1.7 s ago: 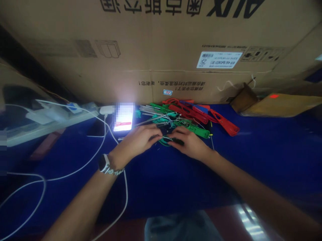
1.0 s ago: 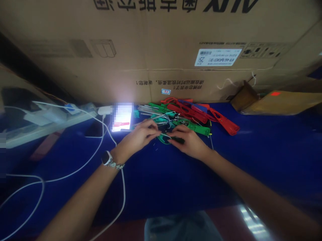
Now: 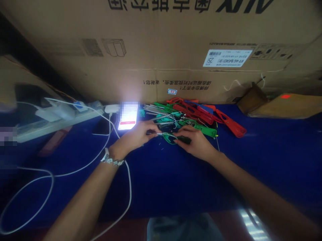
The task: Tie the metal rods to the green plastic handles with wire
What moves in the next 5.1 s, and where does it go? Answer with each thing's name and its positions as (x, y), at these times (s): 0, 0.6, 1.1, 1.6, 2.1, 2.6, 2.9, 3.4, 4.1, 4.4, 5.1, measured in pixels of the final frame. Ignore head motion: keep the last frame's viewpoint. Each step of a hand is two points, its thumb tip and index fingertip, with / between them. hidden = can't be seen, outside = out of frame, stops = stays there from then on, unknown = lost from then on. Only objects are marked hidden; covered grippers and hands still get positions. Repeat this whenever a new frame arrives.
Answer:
green plastic handle: (182, 140) (182, 139) (180, 139) (171, 134) (172, 139) (186, 146) (186, 149) (185, 149) (174, 131) (172, 132) (173, 136)
metal rod: (157, 133) (154, 133) (153, 132) (153, 131) (155, 131) (157, 116) (151, 107) (149, 111) (152, 115) stops
left hand: (158, 134)/(161, 135) (156, 133)/(158, 136) (155, 133)/(157, 135) (154, 133)/(157, 136) (155, 133)/(159, 134) (154, 120)/(151, 107) (168, 118)/(165, 126) (166, 119)/(162, 127) (167, 121)/(165, 125) stops
right hand: (175, 140)/(172, 136) (174, 140)/(172, 137) (177, 142)/(171, 135) (163, 135)/(163, 135) (160, 134)/(164, 135) (163, 125)/(169, 127) (164, 127)/(169, 127) (168, 133)/(167, 128) (170, 129)/(166, 128) (169, 132)/(168, 129) (165, 129)/(163, 130)

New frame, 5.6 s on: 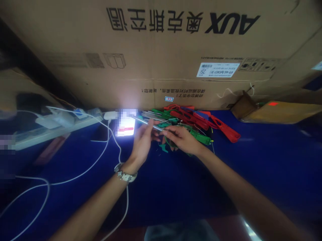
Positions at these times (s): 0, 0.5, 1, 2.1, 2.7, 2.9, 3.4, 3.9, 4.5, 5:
green plastic handle: (171, 143) (170, 138) (169, 140) (171, 135) (170, 140) (182, 148) (188, 149) (187, 149) (183, 150) (180, 150)
metal rod: (148, 124) (146, 123) (147, 123) (145, 123) (146, 121) (149, 115) (161, 112) (162, 111) (163, 109) (167, 107)
small teal plastic clip: (164, 147) (164, 147) (164, 147) (164, 147) (164, 147) (164, 147) (164, 147) (167, 133) (169, 132) (170, 128)
left hand: (157, 120)/(161, 127) (157, 120)/(158, 125) (158, 120)/(160, 126) (157, 121)/(158, 127) (158, 120)/(160, 125) (158, 122)/(159, 126) (166, 151)/(166, 146) (170, 137)/(171, 130) (169, 130)/(166, 128) (169, 128)/(166, 126)
right hand: (161, 133)/(162, 139) (163, 138)/(159, 136) (163, 133)/(159, 128) (167, 135)/(163, 129) (161, 132)/(164, 135) (163, 129)/(169, 132) (169, 125)/(175, 128) (169, 124)/(174, 128) (168, 122)/(172, 127) (170, 120)/(173, 125)

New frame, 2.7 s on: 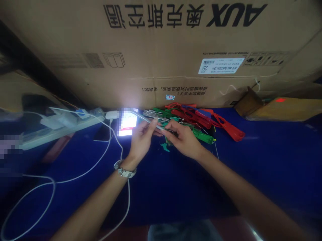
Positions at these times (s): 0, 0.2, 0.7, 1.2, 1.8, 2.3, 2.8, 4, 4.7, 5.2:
green plastic handle: (171, 139) (183, 148) (190, 148) (189, 148) (185, 150) stops
metal rod: (147, 120) (150, 114) (162, 111) (163, 110) (164, 108) (168, 106) (167, 105) (173, 106) (168, 109) (169, 110)
small teal plastic clip: (165, 147) (165, 147) (166, 146) (168, 132) (169, 131) (170, 127) (169, 127) (170, 125) (164, 131) (169, 128)
left hand: (159, 119)/(161, 125) (159, 121)/(160, 126) (168, 151)/(167, 145) (171, 136)/(172, 129) (171, 129)/(167, 127) (170, 127)/(167, 125) (168, 125)/(167, 122) (167, 129)/(170, 127) (165, 124)/(161, 134) (170, 128)/(167, 123)
right hand: (162, 132)/(165, 134) (164, 128)/(170, 131) (170, 124)/(176, 127) (171, 123)/(176, 127) (169, 121)/(174, 126) (171, 119)/(174, 124) (170, 119)/(174, 124) (173, 117)/(178, 123) (170, 120)/(175, 126) (170, 121)/(175, 126)

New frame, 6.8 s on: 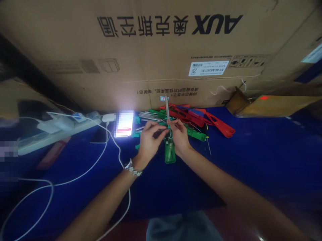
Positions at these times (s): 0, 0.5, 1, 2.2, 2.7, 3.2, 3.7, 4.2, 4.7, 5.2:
green plastic handle: (170, 152) (171, 151) (170, 152) (165, 156) (161, 157) (161, 155) (158, 157) stops
metal rod: (167, 110) (164, 108) (164, 111) (165, 116) (164, 119) stops
small teal plastic clip: (166, 127) (165, 128) (166, 133) (165, 137) (163, 136) (164, 136) (162, 136) stops
left hand: (167, 130)/(167, 130) (166, 131)/(165, 133) (167, 136)/(168, 136) (165, 137)/(163, 133) (165, 136)/(163, 133) (163, 138)/(161, 132) (159, 146)/(155, 145) (160, 148)/(158, 148) (159, 148)/(158, 147) (159, 144)/(159, 146)
right hand: (168, 120)/(171, 126) (165, 121)/(168, 125) (166, 122)/(168, 126) (160, 128)/(167, 131) (163, 129)/(168, 130) (162, 132)/(167, 132) (159, 131)/(165, 134) (161, 133)/(163, 138) (159, 135)/(162, 138) (159, 132)/(162, 135)

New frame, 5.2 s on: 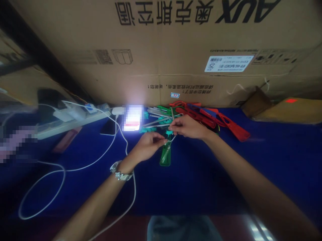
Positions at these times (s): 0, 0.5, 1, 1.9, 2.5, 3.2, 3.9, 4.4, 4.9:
small teal plastic clip: (169, 133) (169, 136) (169, 141) (169, 140) (169, 139) (169, 139) (168, 137) (169, 139) (168, 141)
left hand: (167, 141)/(167, 143) (167, 141)/(167, 144) (163, 144)/(164, 144) (165, 150)/(166, 146) (158, 156)/(169, 148) (167, 158)/(167, 148) stops
right hand: (168, 129)/(171, 132) (167, 133)/(169, 136) (168, 139)/(169, 141) (168, 136)/(169, 140) (170, 135)/(169, 138) (170, 135)/(168, 137) (169, 134)/(169, 137) (168, 135)/(168, 139) (170, 138)/(167, 140)

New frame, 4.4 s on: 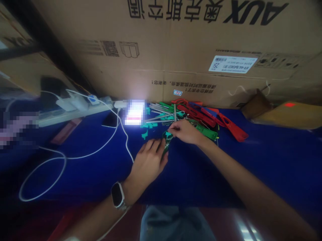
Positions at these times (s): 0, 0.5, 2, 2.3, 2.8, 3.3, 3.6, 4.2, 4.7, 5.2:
green plastic handle: (166, 149) (166, 148) (161, 142) (160, 145) (168, 129) (166, 130) stops
small teal plastic clip: (169, 135) (168, 136) (164, 138) (163, 138) (173, 113) (174, 118) (174, 118) (174, 119) (171, 120) (175, 118)
left hand: (166, 152)/(167, 141) (165, 152)/(167, 141) (161, 144)/(163, 140) (163, 139)/(162, 137) (175, 119)/(172, 110) (175, 114)/(172, 119) (175, 116)/(170, 121) (175, 117)/(170, 122) (171, 116)/(166, 122) (175, 124)/(175, 113)
right hand: (168, 131)/(168, 135) (170, 133)/(167, 135) (167, 138)/(164, 139) (166, 136)/(163, 136) (178, 112)/(174, 112) (178, 117)/(171, 113) (180, 120)/(177, 111) (175, 123)/(176, 116) (174, 123)/(169, 119) (178, 121)/(174, 118)

